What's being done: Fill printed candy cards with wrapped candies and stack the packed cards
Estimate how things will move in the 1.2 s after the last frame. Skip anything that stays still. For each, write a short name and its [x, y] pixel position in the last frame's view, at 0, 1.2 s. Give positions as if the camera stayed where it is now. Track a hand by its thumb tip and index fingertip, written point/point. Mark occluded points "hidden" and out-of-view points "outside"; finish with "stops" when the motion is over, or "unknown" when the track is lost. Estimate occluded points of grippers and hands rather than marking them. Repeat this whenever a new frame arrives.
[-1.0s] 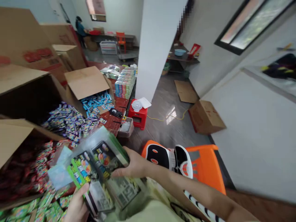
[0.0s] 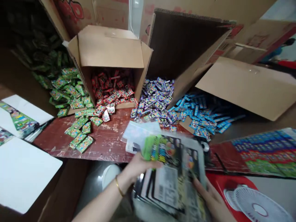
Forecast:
large stack of printed candy bags: [170, 175] [112, 131]
left hand: [163, 165]/[160, 154] [107, 128]/[100, 122]
right hand: [191, 177]/[188, 168] [120, 129]/[126, 126]

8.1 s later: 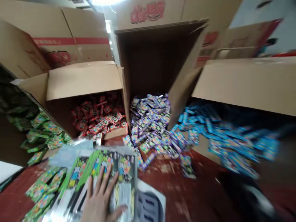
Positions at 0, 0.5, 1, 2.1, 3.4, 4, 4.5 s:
large stack of printed candy bags: [99, 185] [98, 186] [90, 197] [90, 189] [50, 212] stops
small stack of printed candy bags: hidden hidden hidden hidden [78, 181] [88, 189] [85, 195]
left hand: [119, 201]/[117, 176] [115, 198]/[113, 170] [105, 188]/[107, 172] [88, 183]/[85, 171] [80, 190]/[83, 182] [89, 191]/[91, 185] [89, 193]/[90, 188]

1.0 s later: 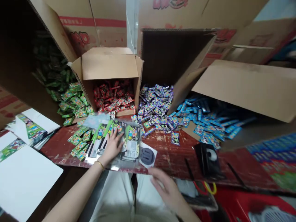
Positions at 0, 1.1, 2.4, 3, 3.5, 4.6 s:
large stack of printed candy bags: [116, 142] [115, 138] [100, 142] stops
small stack of printed candy bags: hidden hidden [108, 134] [115, 138] [112, 141] [119, 144]
left hand: [122, 141]/[123, 134] [113, 136]/[108, 132] [109, 139]/[109, 136] [114, 140]/[114, 137] [114, 141]/[115, 139] [121, 145]/[123, 144]
right hand: [151, 176]/[148, 169] [113, 142]/[117, 134] [123, 128]/[124, 130] [127, 129]/[129, 127] [133, 121]/[136, 118] [128, 147]/[126, 146]

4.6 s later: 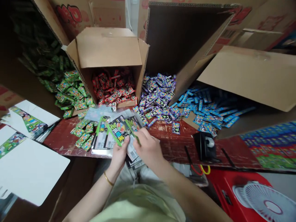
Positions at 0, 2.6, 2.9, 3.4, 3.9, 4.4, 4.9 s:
small stack of printed candy bags: [126, 136] [134, 140] [134, 139] [135, 144] [142, 160] [135, 139] [136, 142]
few green and black printed bags: hidden hidden [153, 127] [160, 126] hidden hidden hidden
left hand: [128, 137]/[129, 136] [136, 138]/[133, 135] [134, 135]/[131, 132] [127, 133]/[132, 132] [143, 155]/[139, 149] [145, 145]/[142, 137] [139, 139]/[134, 135]

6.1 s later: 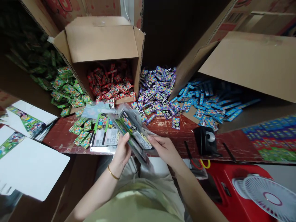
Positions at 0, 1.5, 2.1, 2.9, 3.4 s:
small stack of printed candy bags: [132, 139] [130, 132] [133, 147] [134, 132] [151, 136]
few green and black printed bags: hidden [135, 124] [181, 142] [132, 131] hidden
left hand: [128, 132]/[130, 128] [127, 129]/[131, 127] [129, 133]/[130, 133] [131, 136]/[129, 133] [150, 134]/[147, 131]
right hand: [148, 137]/[145, 144] [145, 140]/[142, 139] [186, 125]/[182, 130] [150, 144]/[143, 137] [158, 153]/[160, 139]

